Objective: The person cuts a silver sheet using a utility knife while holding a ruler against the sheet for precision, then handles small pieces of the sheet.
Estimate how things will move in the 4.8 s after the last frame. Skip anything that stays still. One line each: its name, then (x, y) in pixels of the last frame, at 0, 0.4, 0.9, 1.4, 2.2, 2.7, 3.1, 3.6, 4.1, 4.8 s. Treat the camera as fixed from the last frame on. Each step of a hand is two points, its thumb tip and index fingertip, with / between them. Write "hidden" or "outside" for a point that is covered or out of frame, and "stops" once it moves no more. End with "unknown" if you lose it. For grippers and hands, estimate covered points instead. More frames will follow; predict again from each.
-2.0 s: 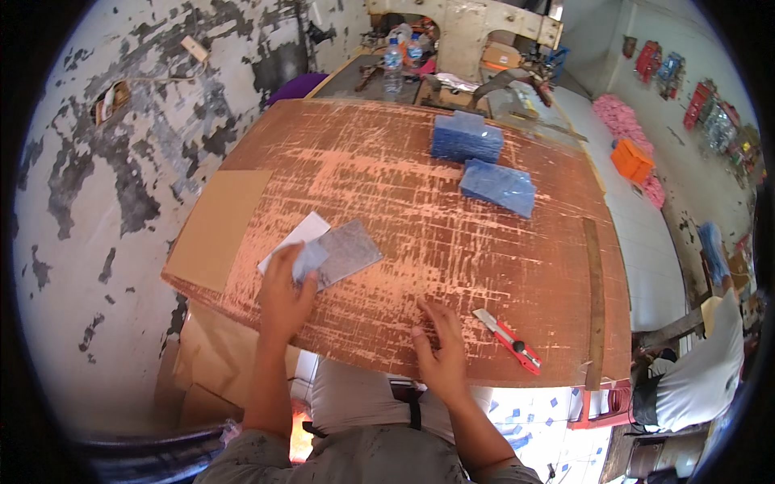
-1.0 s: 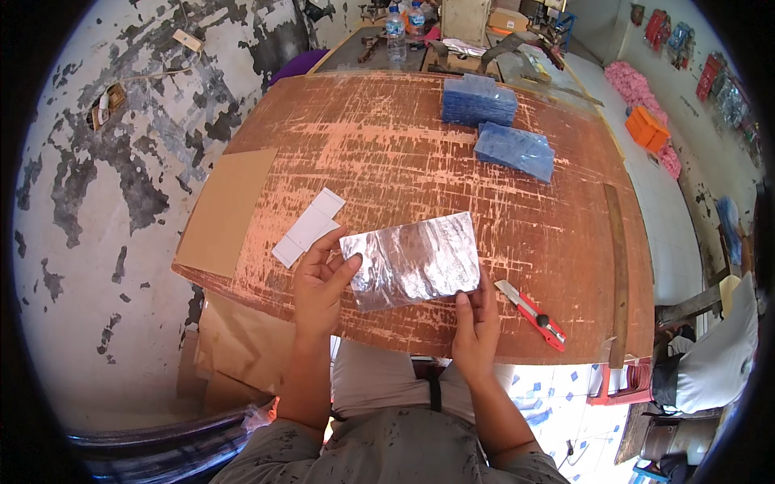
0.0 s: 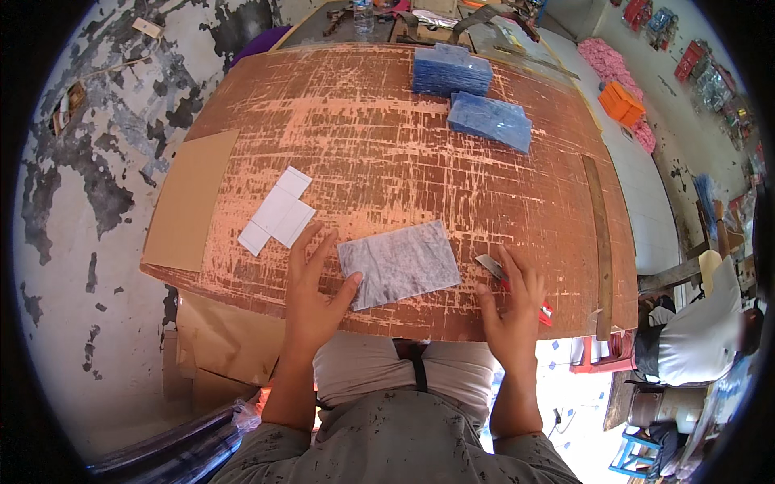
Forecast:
red utility knife: (515, 288) (512, 288) (555, 284) (620, 327) (622, 344) (585, 389) (515, 391) (499, 401) (492, 388) (495, 393)
long brass-colored ruler: (602, 246) (602, 246) (602, 246) (602, 246) (603, 262) (576, 269) (420, 290) (412, 290) (406, 288) (402, 293)
left hand: (354, 273)/(332, 229) (387, 305)/(380, 260) (394, 314)/(383, 263) (395, 316)/(386, 266) (390, 313)/(382, 264) (390, 314)/(382, 264) (397, 311)/(371, 249) (414, 312)/(404, 254) (414, 315)/(403, 257) unknown
right hand: (482, 289)/(504, 250) (512, 298)/(524, 280) (542, 286)/(549, 274) (608, 323)/(619, 327) (604, 338)/(602, 331) (573, 398)/(560, 386) (493, 407)/(483, 387) (480, 421)/(469, 404) (469, 405)/(465, 388) (471, 414)/(468, 395)

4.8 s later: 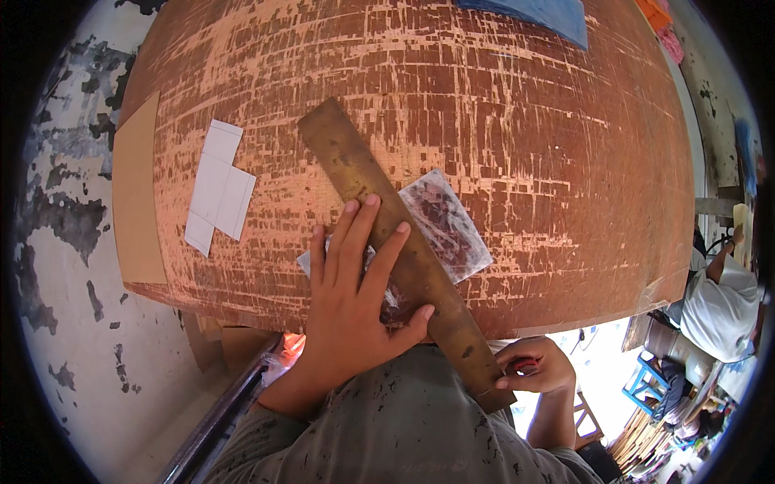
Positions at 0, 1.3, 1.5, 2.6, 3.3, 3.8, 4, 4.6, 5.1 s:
red utility knife: (523, 365) (521, 368) (519, 368) (542, 341) (466, 296) (465, 295) (461, 294) (476, 308) (464, 291)
right hand: (495, 390)/(493, 367) (494, 391)/(493, 367) (495, 390)/(490, 369) (531, 349)/(536, 306) (473, 321)/(473, 258) (470, 321)/(472, 257) (469, 324)/(471, 260) (479, 339)/(484, 271) (472, 315)/(475, 253)

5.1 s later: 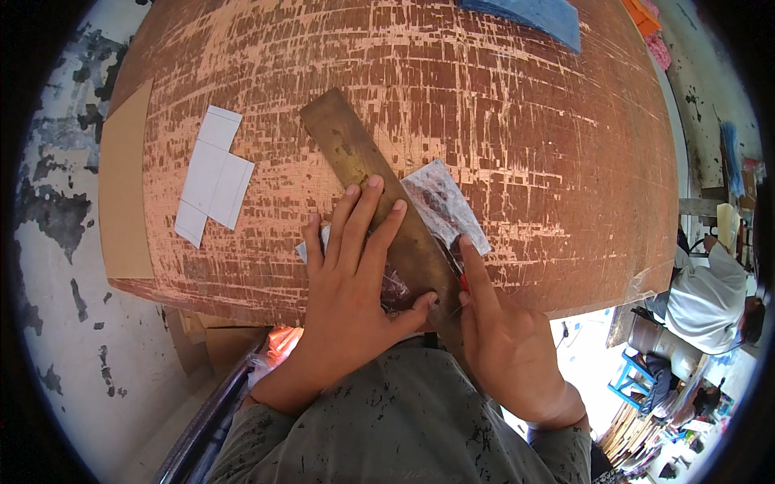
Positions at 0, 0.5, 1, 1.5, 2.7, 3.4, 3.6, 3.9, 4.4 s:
silver sheet: (397, 242) (397, 242) (397, 242) (397, 242) (416, 231) (413, 236) stops
red utility knife: (463, 281) (462, 282) (468, 301) (505, 325) (530, 352) (518, 368) (517, 372) (517, 375) (515, 379)
long brass-colored ruler: (404, 237) (405, 239) (406, 241) (415, 261) (415, 253) (379, 285) (378, 283) (377, 278) (376, 275)
right hand: (470, 305)/(472, 243) (468, 307)/(468, 244) (474, 329)/(478, 267) (493, 341)/(507, 300) (496, 352)/(510, 352) (482, 366)/(496, 360) (481, 372)/(497, 371) (479, 375)/(496, 373) (478, 377)/(493, 376)

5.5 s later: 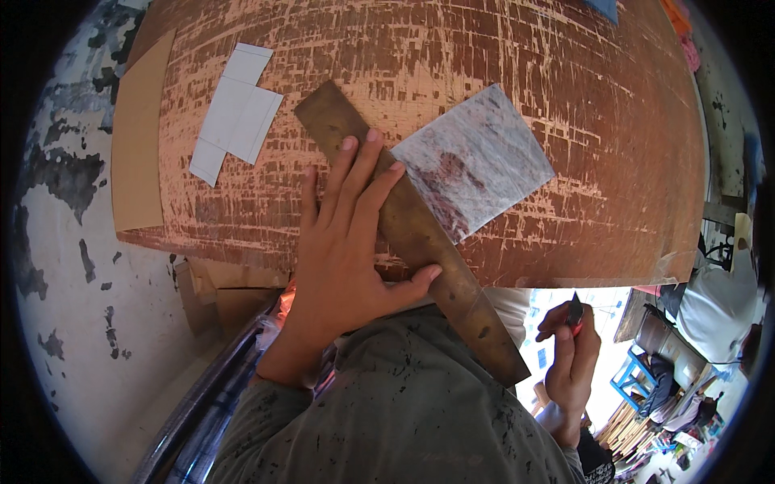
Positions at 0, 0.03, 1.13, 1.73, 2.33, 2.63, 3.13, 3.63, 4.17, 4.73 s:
red utility knife: (574, 321) (577, 317) (469, 262) (492, 273) (469, 253) (466, 256) (487, 281) (486, 269) (473, 251) (469, 258)
left hand: (428, 264)/(398, 165) (429, 264)/(398, 165) (430, 263)/(392, 150) stops
right hand: (560, 323)/(554, 311) (560, 319)/(556, 307) (479, 301)/(479, 221) (488, 298)/(499, 231) (468, 280)/(476, 208) (472, 280)/(470, 212) (493, 313)/(495, 241) (488, 294)/(492, 227) (479, 274)/(474, 211) (474, 291)/(477, 216)

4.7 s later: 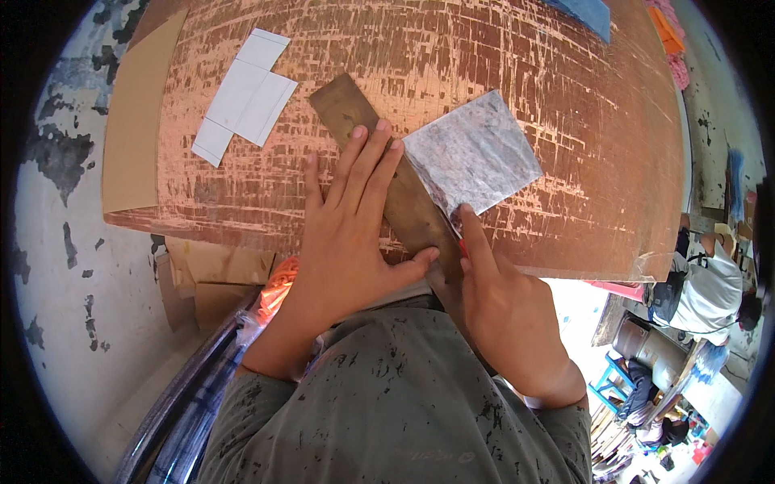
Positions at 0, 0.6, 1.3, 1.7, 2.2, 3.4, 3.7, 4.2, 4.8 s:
silver sheet: (454, 169) (454, 169) (450, 166) (456, 189) (435, 157) (450, 160) stops
red utility knife: (463, 248) (522, 306) (585, 307) (579, 307) (557, 307) (514, 323) (513, 324) (513, 320) (494, 243)
long brass-colored ruler: (413, 218) (416, 236) (543, 186) (526, 185) (493, 177) (442, 204) (441, 205) (441, 204) (453, 211)
left hand: (424, 252)/(399, 141) (414, 253)/(399, 148) (410, 220)/(425, 168) (435, 246)/(444, 192) (456, 224)/(432, 163) (442, 249)/(454, 169) (448, 257)/(455, 169) stops
right hand: (466, 280)/(472, 209) (500, 313)/(510, 315) (553, 297)/(562, 307) (545, 297)/(556, 305) (521, 298)/(534, 307) (477, 320)/(491, 325) (477, 320)/(490, 325) (482, 319)/(492, 321) (496, 267)/(504, 206)

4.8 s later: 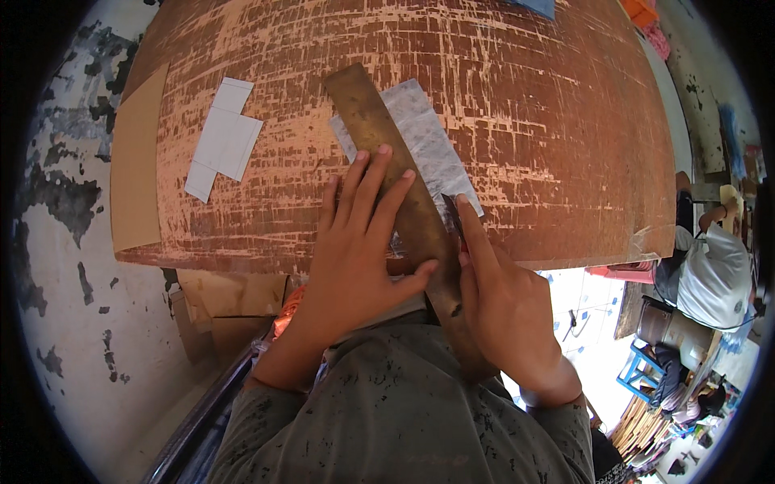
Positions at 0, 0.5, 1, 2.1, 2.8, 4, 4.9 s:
silver sheet: (407, 168) (407, 168) (407, 168) (407, 168) (407, 168) (393, 179) (409, 160)
red utility knife: (461, 242) (453, 239) (462, 259) (451, 242) (498, 317) (576, 304) (522, 323)
long brass-colored ruler: (417, 217) (415, 213) (417, 214) (416, 213) (415, 224) (505, 166) (414, 222)
left hand: (423, 262)/(409, 175) (427, 264)/(408, 175) (427, 263)/(408, 174) (427, 264)/(408, 176) (421, 263)/(404, 178) (366, 206)/(384, 178) (412, 246)/(380, 163)
right hand: (468, 266)/(465, 203) (461, 261)/(453, 201) (457, 301)/(472, 232) (463, 266)/(453, 205) (473, 322)/(487, 320) (536, 294)/(555, 300) (481, 323)/(500, 327)

